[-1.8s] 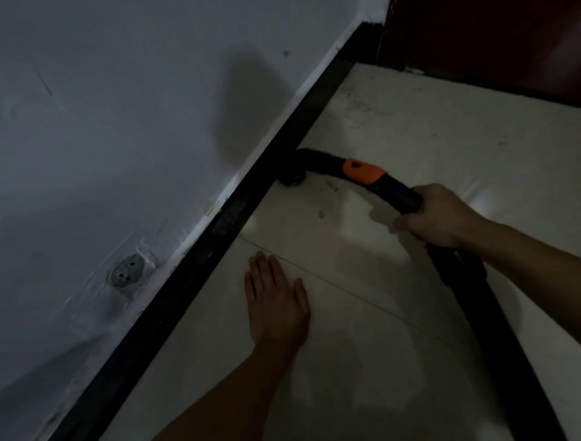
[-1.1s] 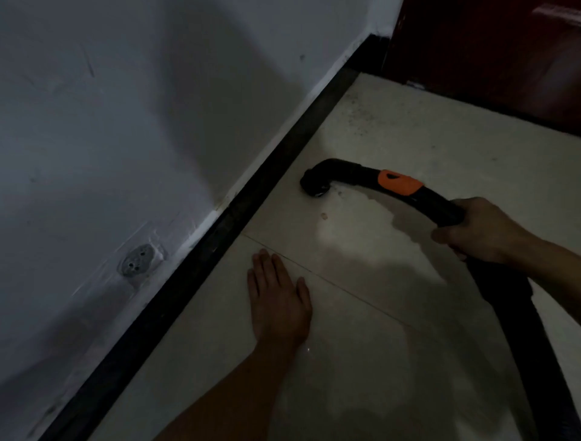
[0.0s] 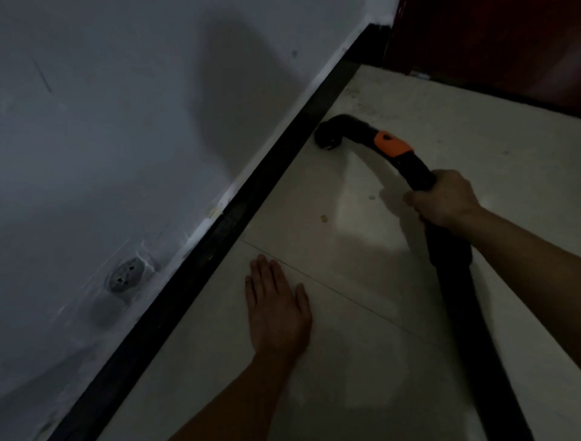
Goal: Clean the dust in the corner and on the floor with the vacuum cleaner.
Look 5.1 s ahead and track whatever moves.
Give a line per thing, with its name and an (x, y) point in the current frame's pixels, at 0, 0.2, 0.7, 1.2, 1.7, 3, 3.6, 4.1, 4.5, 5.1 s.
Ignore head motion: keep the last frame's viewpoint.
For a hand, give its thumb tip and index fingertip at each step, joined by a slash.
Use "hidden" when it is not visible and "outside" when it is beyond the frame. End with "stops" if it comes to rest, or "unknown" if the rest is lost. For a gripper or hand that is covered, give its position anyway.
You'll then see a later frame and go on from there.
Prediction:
black vacuum hose with orange-trimmed handle and brush nozzle: (420, 177) (400, 180) outside (521, 218) (496, 163) (441, 116) (501, 191) (563, 148) (472, 97) (460, 123)
left hand: (298, 286)/(270, 267) (295, 286)/(268, 265) (312, 258)/(291, 250) (333, 204)/(309, 197) (330, 207)/(306, 201) (331, 194)/(300, 186) (324, 201)/(298, 190) (351, 182)/(326, 167) (354, 185)/(328, 170) (350, 190)/(326, 179)
right hand: (403, 197)/(413, 189) (380, 200)/(392, 193) (561, 247)/(571, 242) (498, 239)/(506, 229) (481, 185)/(485, 174) (429, 135)/(434, 132) (494, 214)/(498, 203) (543, 165)/(554, 164) (460, 112)/(469, 108) (450, 142)/(452, 131)

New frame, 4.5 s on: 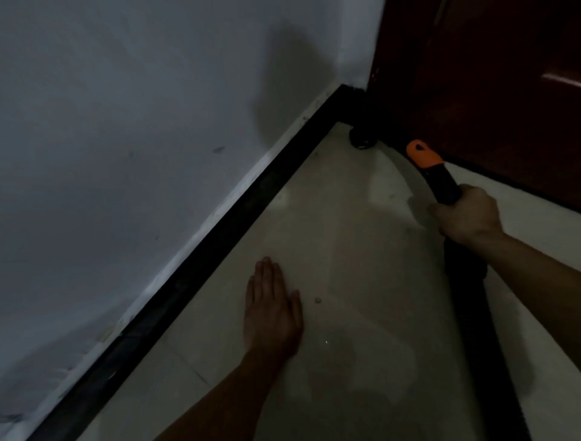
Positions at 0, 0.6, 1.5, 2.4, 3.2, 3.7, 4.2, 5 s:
black vacuum hose with orange-trimmed handle and brush nozzle: (447, 191) (424, 228) (424, 216) (408, 205) (564, 258) (561, 353) outside (321, 429)
left hand: (295, 289)/(274, 260) (292, 291)/(273, 268) (290, 292)/(270, 272) (290, 292)/(272, 271) (291, 292)/(269, 267) (313, 317)/(290, 297) (317, 320)/(301, 297) outside/(154, 422)
right hand: (430, 207)/(444, 200) (412, 249)/(416, 235) (406, 236)/(410, 226) (393, 225)/(399, 218) (535, 280)/(549, 271) (531, 370)/(542, 359) outside outside/(312, 439)

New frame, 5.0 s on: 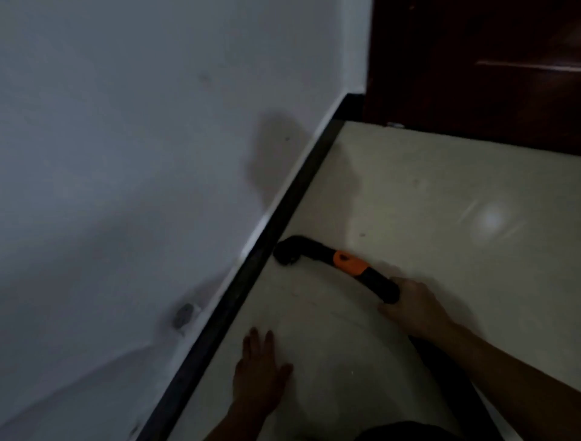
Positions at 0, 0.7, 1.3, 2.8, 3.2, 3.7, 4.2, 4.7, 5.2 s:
black vacuum hose with orange-trimmed handle and brush nozzle: (386, 289) (502, 405) (366, 429) outside outside outside outside outside outside
left hand: (291, 359)/(270, 325) (279, 376)/(262, 345) (274, 374)/(260, 348) outside outside outside outside outside outside
right hand: (382, 309)/(381, 298) (481, 423)/(487, 408) outside/(362, 440) outside outside outside outside outside outside

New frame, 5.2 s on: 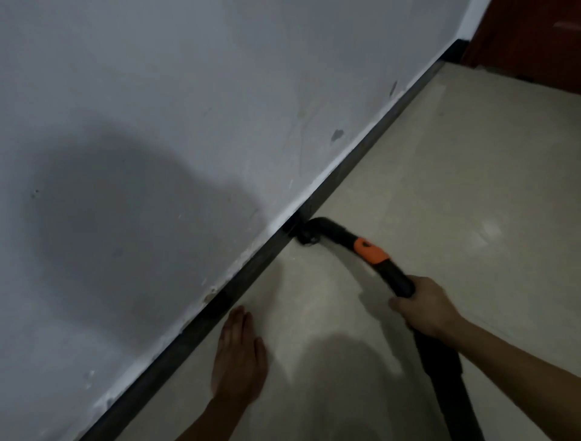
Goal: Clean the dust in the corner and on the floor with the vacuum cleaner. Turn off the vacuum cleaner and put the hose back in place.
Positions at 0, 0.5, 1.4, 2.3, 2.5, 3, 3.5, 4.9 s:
black vacuum hose with orange-trimmed handle and brush nozzle: (400, 285) (473, 290) (531, 287) hidden hidden hidden hidden hidden
left hand: (258, 342)/(248, 325) (258, 340)/(249, 323) (375, 272)/(373, 263) unknown
right hand: (397, 305)/(401, 297) (463, 313)/(469, 306) (516, 306)/(515, 289) unknown

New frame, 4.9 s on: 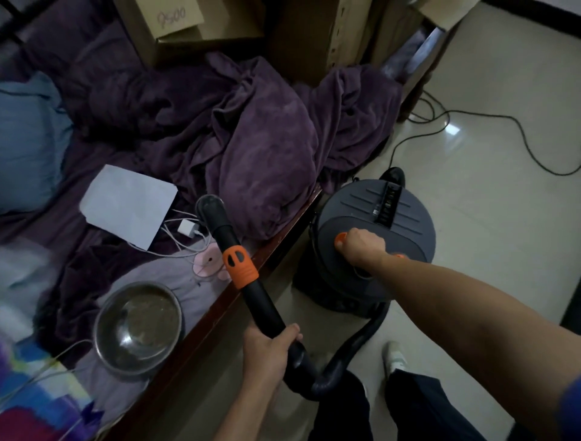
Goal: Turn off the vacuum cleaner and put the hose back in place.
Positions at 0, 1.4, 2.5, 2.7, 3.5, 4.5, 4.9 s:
black vacuum hose with orange-trimmed handle and brush nozzle: (272, 326) (436, 360) (488, 211) (467, 206) (435, 230) (431, 232) (563, 275)
orange vacuum power knob: (343, 241) hidden (380, 283) (380, 283) (380, 283) (380, 283) hidden
left hand: (295, 327)/(284, 325) (490, 355)/(475, 325) (344, 264)/(325, 241) (332, 241)/(323, 218) (428, 217)/(417, 214) (415, 233)/(410, 228) outside/(559, 274)
right hand: (343, 239)/(351, 245) (461, 258)/(445, 216) (545, 285)/(558, 289) (516, 282)/(528, 287) (452, 253)/(459, 252) (499, 302)/(499, 303) outside

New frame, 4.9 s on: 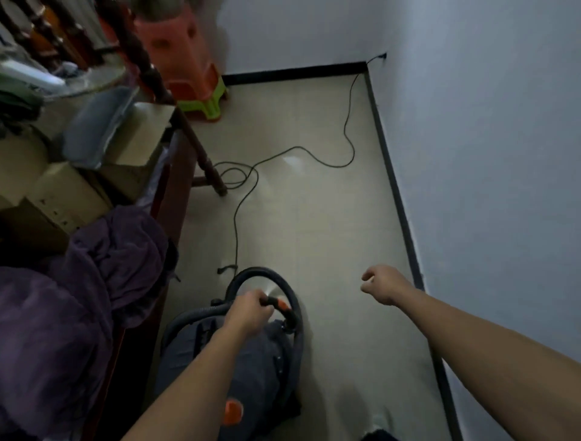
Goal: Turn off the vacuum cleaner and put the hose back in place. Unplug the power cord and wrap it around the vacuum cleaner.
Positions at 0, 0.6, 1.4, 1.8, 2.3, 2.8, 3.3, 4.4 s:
black vacuum hose with orange-trimmed handle and brush nozzle: (269, 302) (275, 265) stops
black power cord with plug: (281, 153) (281, 153) (281, 153) (281, 153) (281, 153) (281, 153) (357, 66) (354, 28)
left hand: (273, 303)/(268, 301) (321, 147)/(315, 145) (334, 9)/(330, 12) outside outside outside (342, 37)/(342, 40) (358, 12)/(356, 16)
right hand: (362, 287)/(363, 282) (410, 124)/(409, 120) (402, 14)/(405, 16) outside outside/(374, 3) (376, 28)/(374, 29) (382, 55)/(381, 60) (356, 26)/(352, 28)

